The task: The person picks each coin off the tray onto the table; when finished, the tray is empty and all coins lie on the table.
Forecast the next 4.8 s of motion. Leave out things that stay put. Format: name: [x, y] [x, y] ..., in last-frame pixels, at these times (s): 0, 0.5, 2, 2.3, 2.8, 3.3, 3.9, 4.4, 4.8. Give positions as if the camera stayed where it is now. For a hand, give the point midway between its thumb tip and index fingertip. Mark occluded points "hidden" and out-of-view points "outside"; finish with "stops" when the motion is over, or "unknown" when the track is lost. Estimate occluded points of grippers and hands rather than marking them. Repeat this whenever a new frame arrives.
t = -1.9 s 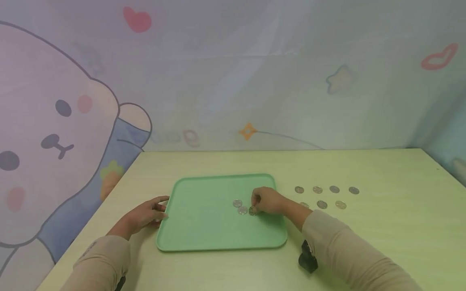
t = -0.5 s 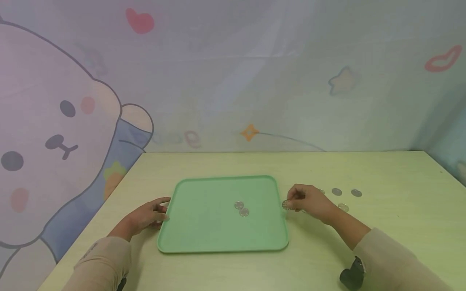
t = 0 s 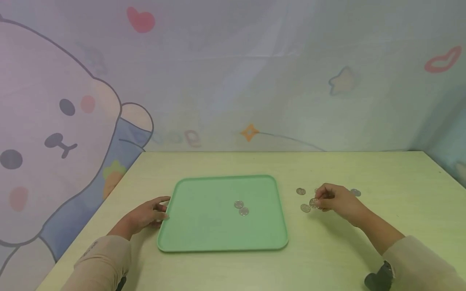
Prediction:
silver coin: [314, 203] [342, 206] [363, 208] stops
right hand: [308, 198] [334, 200] [356, 202] [356, 201] [349, 196] [324, 193] [289, 195] [269, 197] [256, 199]

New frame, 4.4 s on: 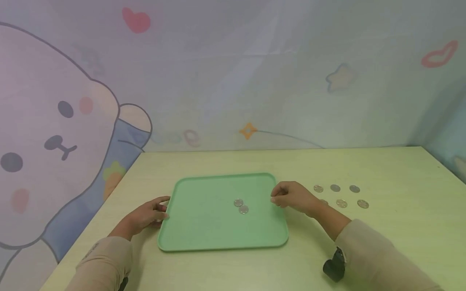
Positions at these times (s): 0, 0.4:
right hand: [268, 195] [256, 198]

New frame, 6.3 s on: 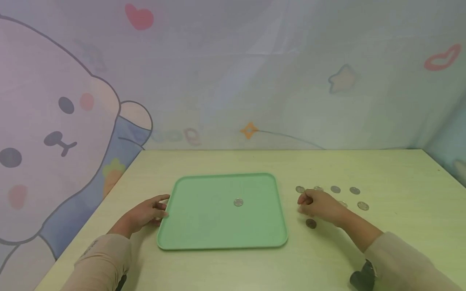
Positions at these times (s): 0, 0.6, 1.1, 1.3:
right hand: [293, 204] [275, 195] [256, 193] [251, 192]

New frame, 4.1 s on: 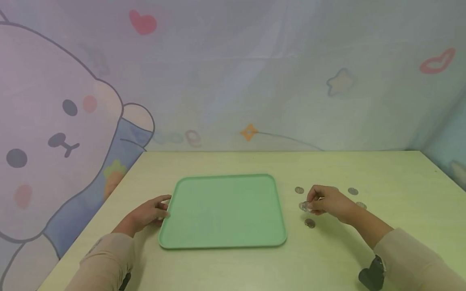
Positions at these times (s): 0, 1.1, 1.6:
silver coin: [307, 207] [333, 221] [332, 222]
right hand: [301, 201] [326, 217] [325, 217]

